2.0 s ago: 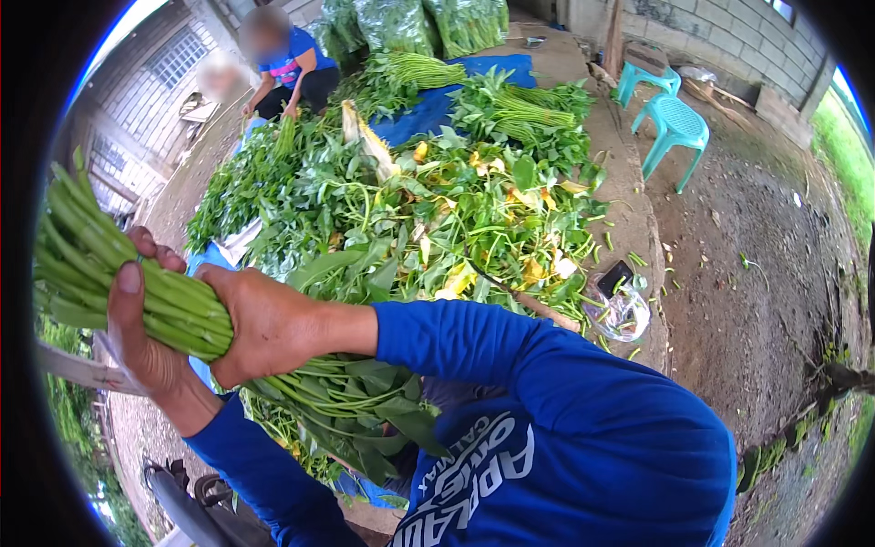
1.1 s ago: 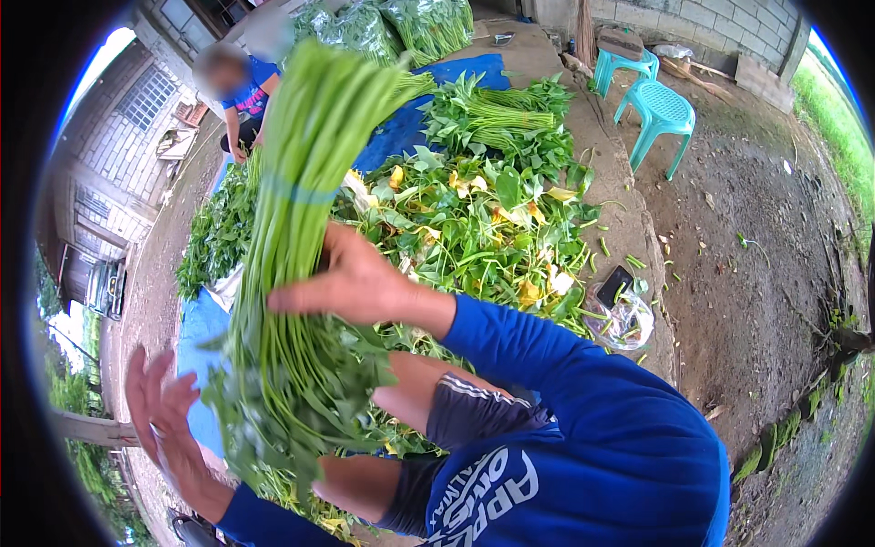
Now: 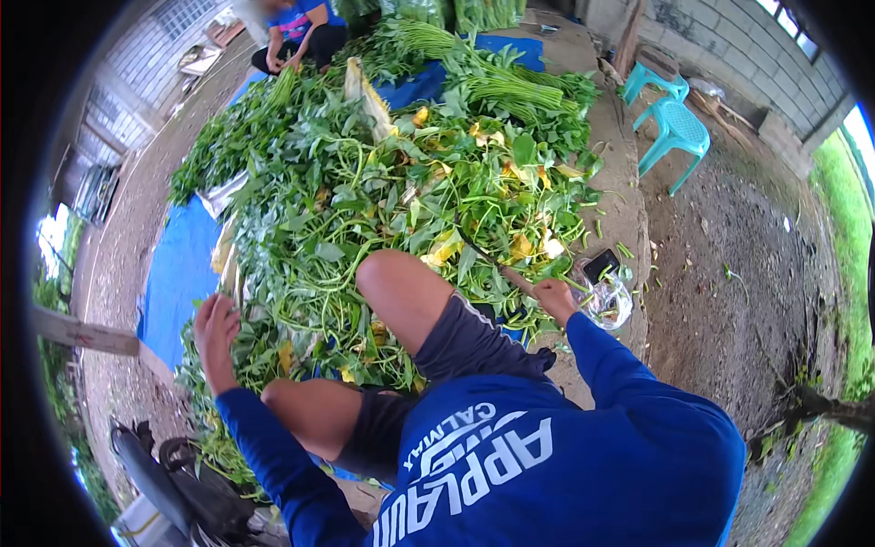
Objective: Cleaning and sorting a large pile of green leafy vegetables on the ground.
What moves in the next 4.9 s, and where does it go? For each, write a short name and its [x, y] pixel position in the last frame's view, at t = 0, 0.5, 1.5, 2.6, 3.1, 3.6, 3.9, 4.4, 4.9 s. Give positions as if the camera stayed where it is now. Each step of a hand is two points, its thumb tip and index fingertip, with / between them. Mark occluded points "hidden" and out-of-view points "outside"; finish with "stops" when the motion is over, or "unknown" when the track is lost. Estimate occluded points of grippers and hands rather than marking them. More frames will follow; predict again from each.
left hand: [220, 296]/[222, 293] [307, 313]/[301, 313] [284, 294]/[282, 293] [274, 306]/[274, 307] [277, 312]/[277, 313] [274, 306]/[276, 307] [286, 276]/[287, 277] [273, 309]/[274, 312] [271, 315]/[271, 317]
right hand: [535, 290]/[536, 292] [495, 266]/[491, 276] [424, 124]/[409, 132] [411, 86]/[405, 87] [409, 94]/[406, 98] [416, 92]/[411, 95] [447, 62]/[446, 62] [423, 66]/[419, 64] [415, 77]/[406, 75]

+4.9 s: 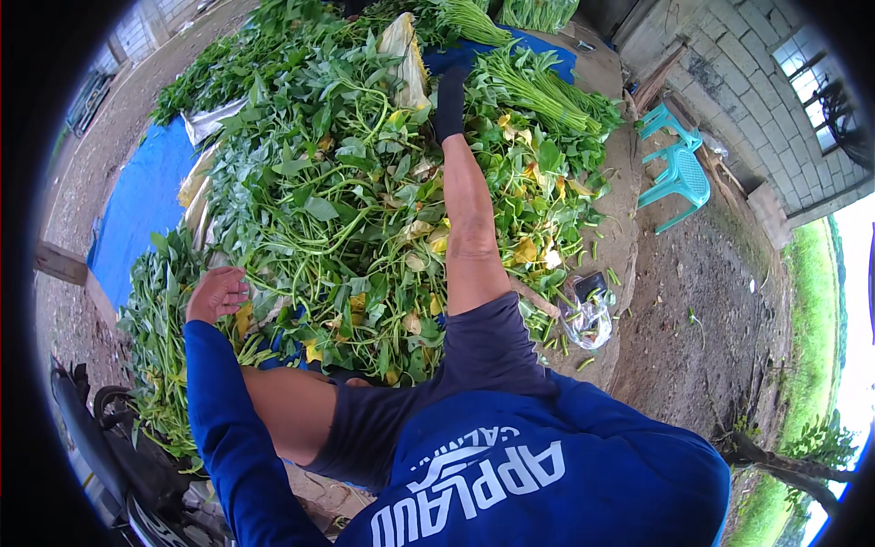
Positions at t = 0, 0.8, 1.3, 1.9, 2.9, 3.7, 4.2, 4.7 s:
left hand: [241, 268]/[238, 269] [238, 271]/[237, 274] [243, 266]/[241, 268] [242, 269]/[241, 272] [212, 325]/[210, 320] [228, 289]/[225, 287] [273, 289]/[266, 291] [310, 236]/[332, 251]
right hand: [495, 49]/[481, 45] [474, 65]/[453, 63] [492, 62]/[467, 56] [485, 76]/[461, 67] [482, 78]/[454, 68] [488, 77]/[471, 64] [562, 253]/[518, 240] [324, 242]/[319, 197]

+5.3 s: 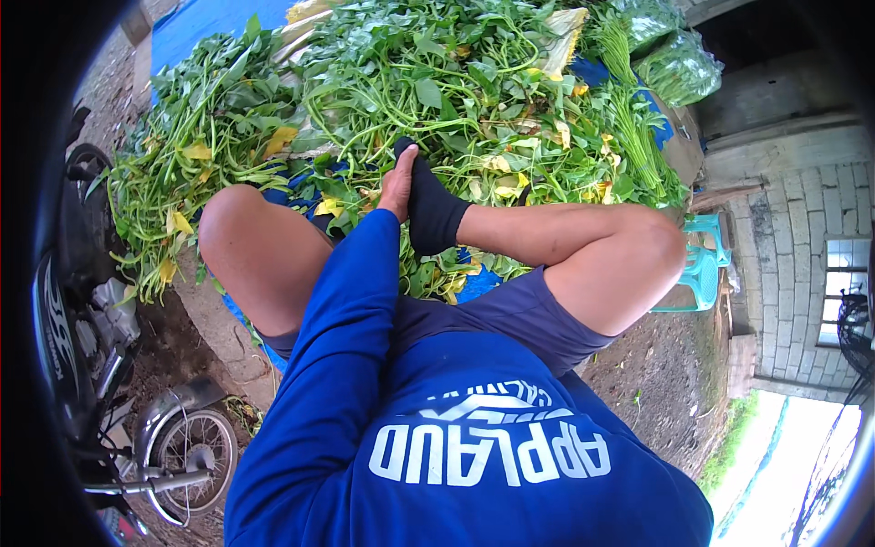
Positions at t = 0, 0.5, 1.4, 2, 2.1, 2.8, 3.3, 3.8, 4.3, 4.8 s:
loose bunch of water spinach stems: hidden hidden hidden hidden hidden hidden hidden [433, 119] [406, 97] [472, 40]
left hand: [412, 147]/[425, 167] [438, 172]/[446, 195] [426, 179]/[403, 188] [461, 195]/[451, 194] [457, 193]/[450, 192] [457, 185]/[452, 186] [453, 203]/[443, 192] [381, 58]/[370, 49] [369, 34]/[355, 26] [428, 48]/[419, 61]
right hand: [407, 230]/[395, 184] [436, 233]/[441, 180] [395, 263]/[400, 220] [413, 258]/[420, 222] [417, 257]/[424, 222] [477, 275]/[478, 249] [561, 268]/[546, 246] [490, 110]/[488, 111] [447, 101]/[447, 101] [507, 98]/[497, 99]

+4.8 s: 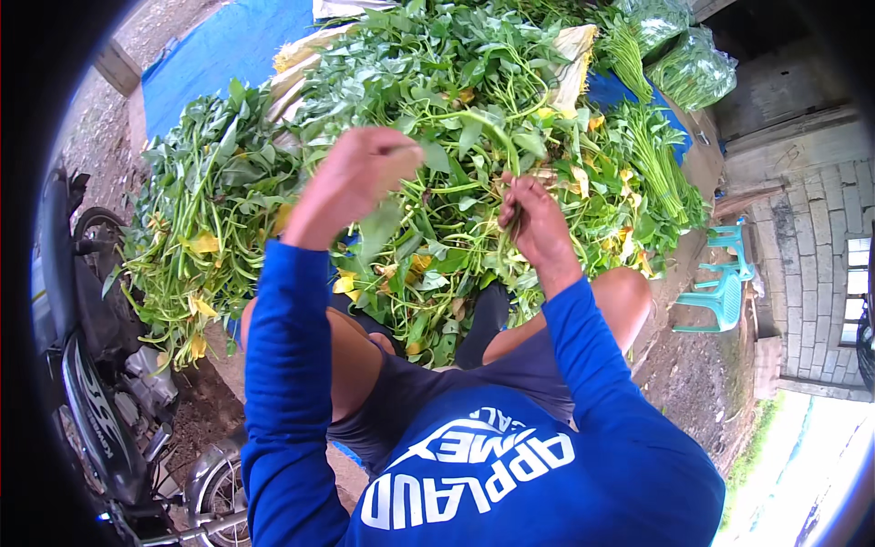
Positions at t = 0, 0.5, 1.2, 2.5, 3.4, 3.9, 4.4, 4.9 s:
loose bunch of water spinach stems: [472, 120] [421, 144] [424, 125] [311, 112] [269, 115] [312, 108] [342, 119] [425, 145]
left hand: [421, 153]/[414, 162] [424, 135]/[434, 146] [414, 131]/[421, 135] [291, 102]/[317, 97] [264, 101]/[279, 104] [301, 104]/[324, 108] [347, 121]/[358, 138] [432, 156]/[441, 163]
right hand: [517, 180]/[506, 180] [465, 249]/[452, 241] [449, 265]/[443, 267] [546, 172]/[556, 158] [534, 67]/[530, 68] [568, 148]/[549, 135] [565, 148]/[542, 152] [494, 179]/[485, 170]

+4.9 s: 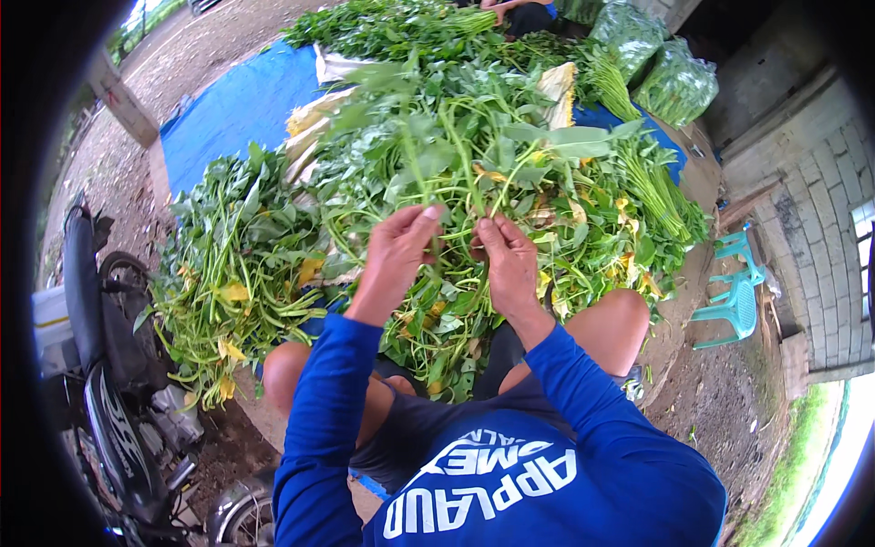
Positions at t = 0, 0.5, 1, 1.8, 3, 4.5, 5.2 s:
loose bunch of water spinach stems: [425, 198] [427, 201] [410, 210] [389, 207] [338, 202] [363, 233] [276, 225]
left hand: [431, 208]/[441, 212] [436, 208]/[440, 223] [407, 196]/[416, 211] [380, 190]/[391, 201] [326, 186]/[342, 189] [338, 195]/[353, 208] [258, 194]/[278, 197]
right hand: [488, 222]/[480, 215] [449, 238]/[447, 228] [437, 281]/[437, 268] [428, 298]/[426, 298] [474, 288]/[469, 292] [422, 279]/[408, 287] [435, 262]/[438, 265]

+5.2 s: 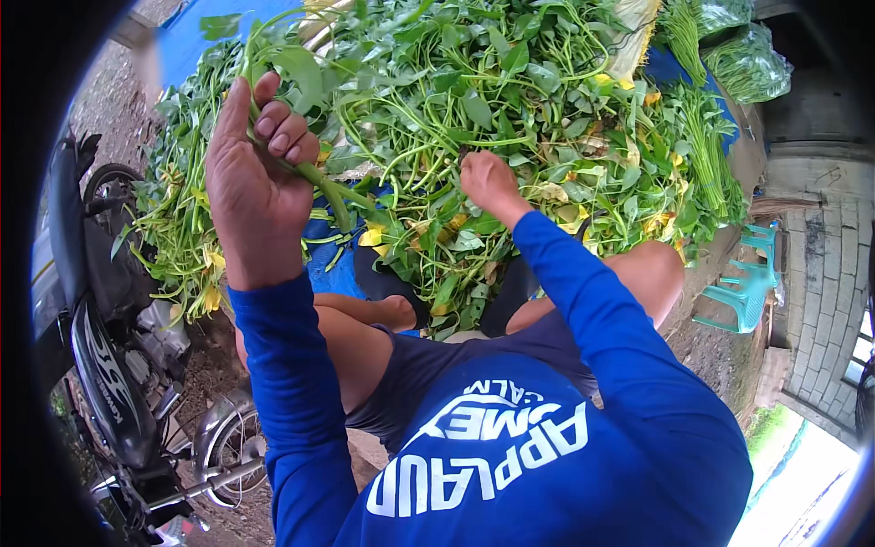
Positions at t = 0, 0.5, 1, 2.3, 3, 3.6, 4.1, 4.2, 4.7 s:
loose bunch of water spinach stems: [262, 123] [230, 132] [232, 130] [401, 95] [399, 101] [460, 133] [293, 119] [239, 126] [262, 109]
left hand: [238, 82]/[268, 84] [207, 101]/[228, 107] [213, 98]/[234, 109] [414, 77]/[419, 101] [401, 81]/[412, 109] [475, 159]/[471, 183] [310, 105]/[320, 152] [266, 89]/[278, 136] [276, 77]/[290, 118]
right hand: [464, 171]/[466, 174] [458, 149]/[463, 146] [463, 164]/[466, 157] [473, 244]/[470, 224] [474, 222]/[453, 225] [484, 106]/[469, 112] [457, 138]/[459, 139] [502, 113]/[501, 112] [521, 88]/[521, 85]

